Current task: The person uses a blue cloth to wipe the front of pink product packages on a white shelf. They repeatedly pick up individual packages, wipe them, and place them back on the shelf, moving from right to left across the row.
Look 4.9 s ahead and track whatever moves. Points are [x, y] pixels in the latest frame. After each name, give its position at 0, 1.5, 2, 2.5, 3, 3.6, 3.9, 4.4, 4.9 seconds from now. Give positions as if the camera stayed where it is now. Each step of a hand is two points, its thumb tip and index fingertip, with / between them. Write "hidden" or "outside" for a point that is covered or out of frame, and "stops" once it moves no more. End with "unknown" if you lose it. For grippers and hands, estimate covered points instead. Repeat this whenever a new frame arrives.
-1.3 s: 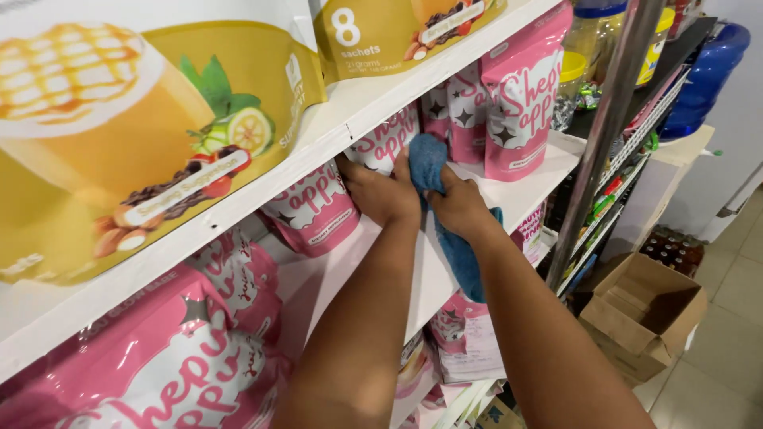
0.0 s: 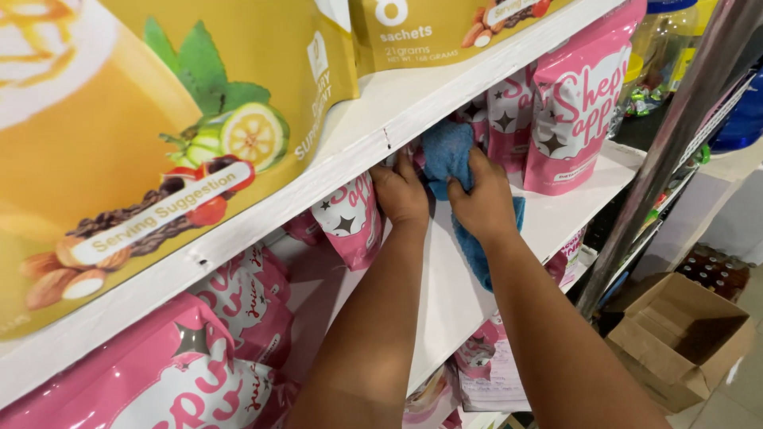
blue cloth: [459, 179] [443, 215] [456, 249] [388, 312] [383, 329] [471, 323] [504, 276] [507, 220] [422, 234]
pink Shepu Appu pouch: [408, 153] [394, 194] stops
pink Shepu Appu pouch: [351, 220] [336, 246] [354, 268] [356, 266] [297, 399] outside outside outside [347, 424]
left hand: [402, 147]/[372, 143] [371, 242]/[301, 247] [383, 292]/[347, 269] [406, 379]/[364, 301] [384, 423]/[325, 300] outside/[328, 295] outside/[327, 296] outside/[326, 293] [404, 400]/[354, 279]
right hand: [453, 180]/[469, 143] [444, 208]/[448, 177] [466, 230]/[459, 229] [343, 387]/[355, 340] [371, 384]/[372, 326] [458, 275]/[454, 263] [491, 224]/[491, 231] [504, 251]/[506, 226] [403, 269]/[409, 227]

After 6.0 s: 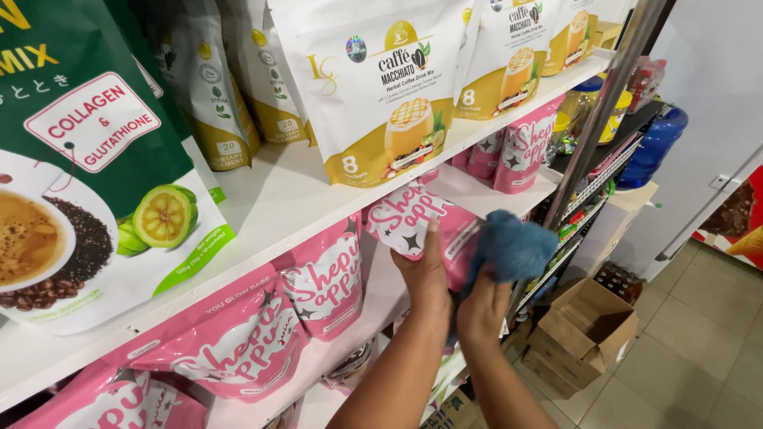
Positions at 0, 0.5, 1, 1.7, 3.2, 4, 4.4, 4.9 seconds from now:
blue cloth: [510, 250] [513, 270] [501, 269] [479, 285] [505, 274] [512, 248] [526, 215] [497, 297]
pink Shepu Appu pouch: [423, 229] [432, 225] [439, 218] [441, 213] [463, 235] [465, 242] [472, 242] [448, 226]
left hand: [434, 223]/[407, 216] [430, 220]/[418, 209] [451, 216]/[433, 208] [440, 209]/[445, 204] [456, 253]/[427, 220] [463, 253]/[424, 213] [460, 245]/[440, 210] [442, 226]/[412, 196]
right hand: [484, 268]/[488, 241] [514, 273]/[526, 259] [506, 251]/[518, 236] [469, 267]/[477, 259] [504, 208]/[478, 209] [478, 217]/[486, 202] [524, 192]/[502, 197] [497, 231]/[476, 228]

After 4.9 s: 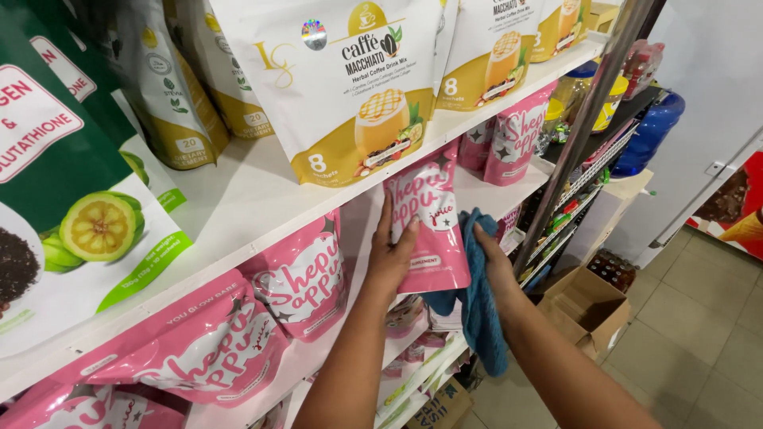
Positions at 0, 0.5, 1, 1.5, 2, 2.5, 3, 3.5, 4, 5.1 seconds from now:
blue cloth: [479, 292] [501, 244] [460, 276] [506, 251] [463, 272] [462, 285] [487, 208] [456, 195] [460, 204] [417, 225]
pink Shepu Appu pouch: [427, 220] [447, 240] [408, 208] [416, 218] [412, 204] [430, 181] [446, 152] [443, 146] [440, 151] [436, 170]
left hand: [420, 222]/[390, 190] [447, 244]/[417, 202] [414, 197]/[362, 198] [443, 228]/[410, 211] [431, 223]/[405, 210] [444, 210]/[413, 189] [435, 182]/[404, 156] [427, 170]/[388, 153] [424, 177]/[388, 164] [360, 189]/[311, 184]
right hand: [478, 225]/[457, 221] [501, 186]/[479, 175] [478, 239]/[458, 230] [508, 219]/[504, 212] [486, 234]/[473, 229] [484, 251]/[476, 252] [462, 216]/[457, 203] [445, 205]/[462, 204] [459, 195]/[486, 192] [422, 233]/[414, 214]

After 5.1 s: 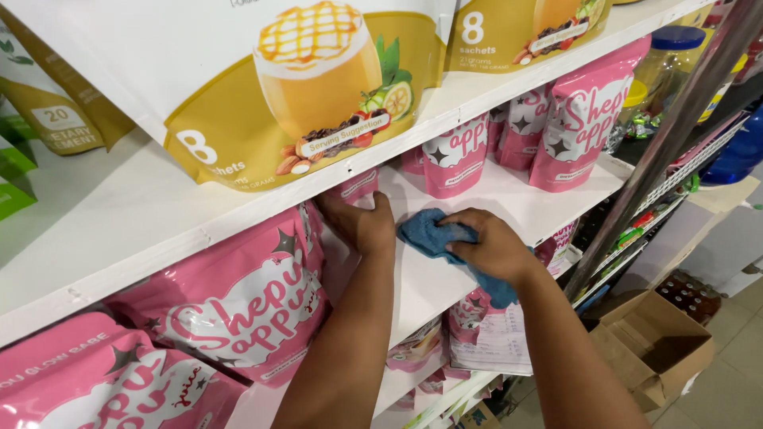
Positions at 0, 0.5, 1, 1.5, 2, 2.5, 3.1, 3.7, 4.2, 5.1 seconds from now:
blue cloth: [444, 241] [445, 237] [450, 236] [489, 298] [459, 263] [430, 273] [532, 245] [484, 256] [526, 298] [536, 300]
pink Shepu Appu pouch: [359, 187] [369, 182] [388, 202] [414, 268] [461, 296] [427, 294] [452, 312] [479, 203] [477, 217] [442, 202]
left hand: [377, 191]/[317, 183] [385, 185]/[331, 177] [415, 223]/[354, 206] [442, 323]/[381, 260] [463, 367]/[434, 266] [425, 359]/[400, 265] [450, 363]/[436, 262] [462, 287]/[446, 226] [479, 270]/[426, 189] [484, 272]/[395, 194]
right hand: [449, 252]/[441, 226] [449, 262]/[450, 214] [450, 254]/[452, 220] [487, 284]/[481, 265] [460, 282]/[488, 221] [430, 297]/[457, 253] [528, 213]/[530, 197] [463, 272]/[465, 250] [488, 310]/[519, 263] [532, 266]/[538, 238]

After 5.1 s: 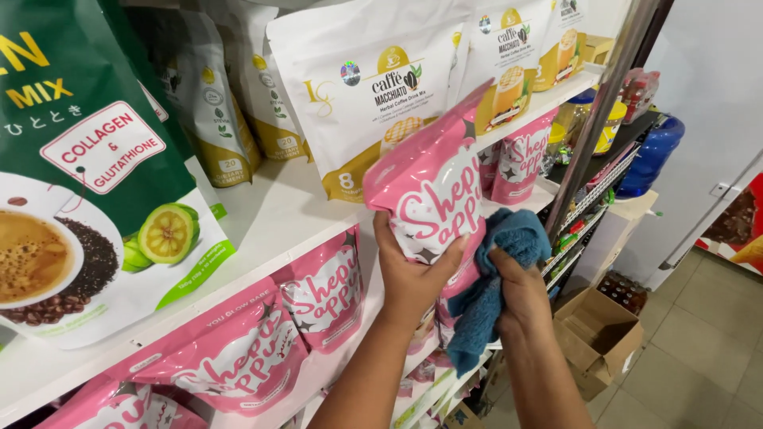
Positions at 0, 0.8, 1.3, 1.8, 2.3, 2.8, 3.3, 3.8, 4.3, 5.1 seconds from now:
blue cloth: [498, 272] [550, 243] [571, 263] [534, 196] [539, 240] [506, 309] [522, 275] [539, 273] [524, 287] [488, 330]
pink Shepu Appu pouch: [435, 197] [482, 219] [504, 232] [501, 265] [483, 275] [470, 239] [470, 231] [471, 213] [451, 228] [457, 222]
left hand: [463, 242]/[400, 196] [467, 246]/[442, 198] [506, 265]/[441, 182] [497, 294]/[478, 214] [480, 284]/[462, 219] [476, 240]/[438, 202] [487, 243]/[433, 211] [475, 223]/[451, 213] [461, 223]/[438, 236] [474, 225]/[427, 221]
right hand: [494, 247]/[496, 228] [511, 263]/[526, 209] [541, 272]/[560, 231] [527, 206]/[513, 190] [504, 207]/[503, 180] [506, 252]/[482, 250] [511, 256]/[509, 239] [553, 253]/[539, 246] [500, 277]/[498, 272] [494, 293]/[481, 292]

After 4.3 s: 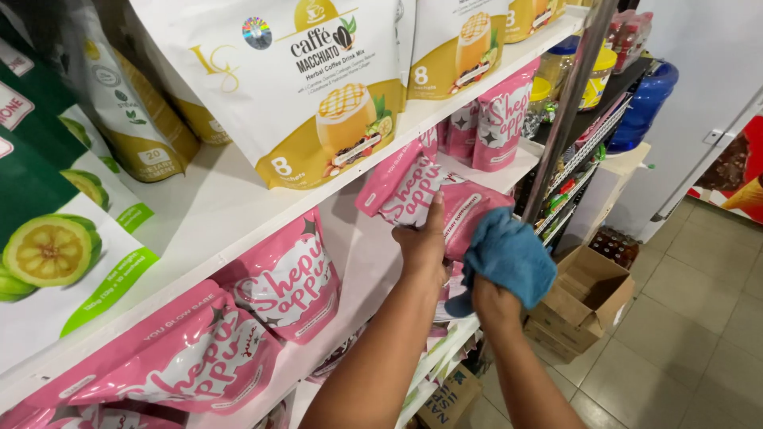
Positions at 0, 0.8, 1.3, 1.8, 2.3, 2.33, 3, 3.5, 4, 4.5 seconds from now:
blue cloth: [507, 256] [473, 301] [500, 266] [538, 262] [521, 192] [520, 189] [486, 195] [473, 192] [476, 204] [370, 240]
pink Shepu Appu pouch: [429, 200] [434, 193] [423, 204] [444, 193] [456, 158] [455, 155] [430, 140] [435, 137] [439, 148] [439, 148]
left hand: [439, 194]/[418, 208] [452, 195]/[404, 195] [445, 200]/[401, 212] [464, 210]/[420, 198] [467, 180]/[428, 161] [467, 178]/[427, 159] [443, 163]/[398, 141] [446, 159]/[405, 143] [447, 229]/[423, 195] [328, 276]/[319, 258]
right hand: [482, 248]/[479, 243] [478, 263]/[465, 263] [491, 247]/[484, 244] [550, 240]/[541, 230] [508, 183]/[508, 169] [506, 179]/[507, 165] [470, 192]/[467, 181] [468, 199]/[464, 183] [470, 209]/[466, 193] [361, 208]/[355, 177]

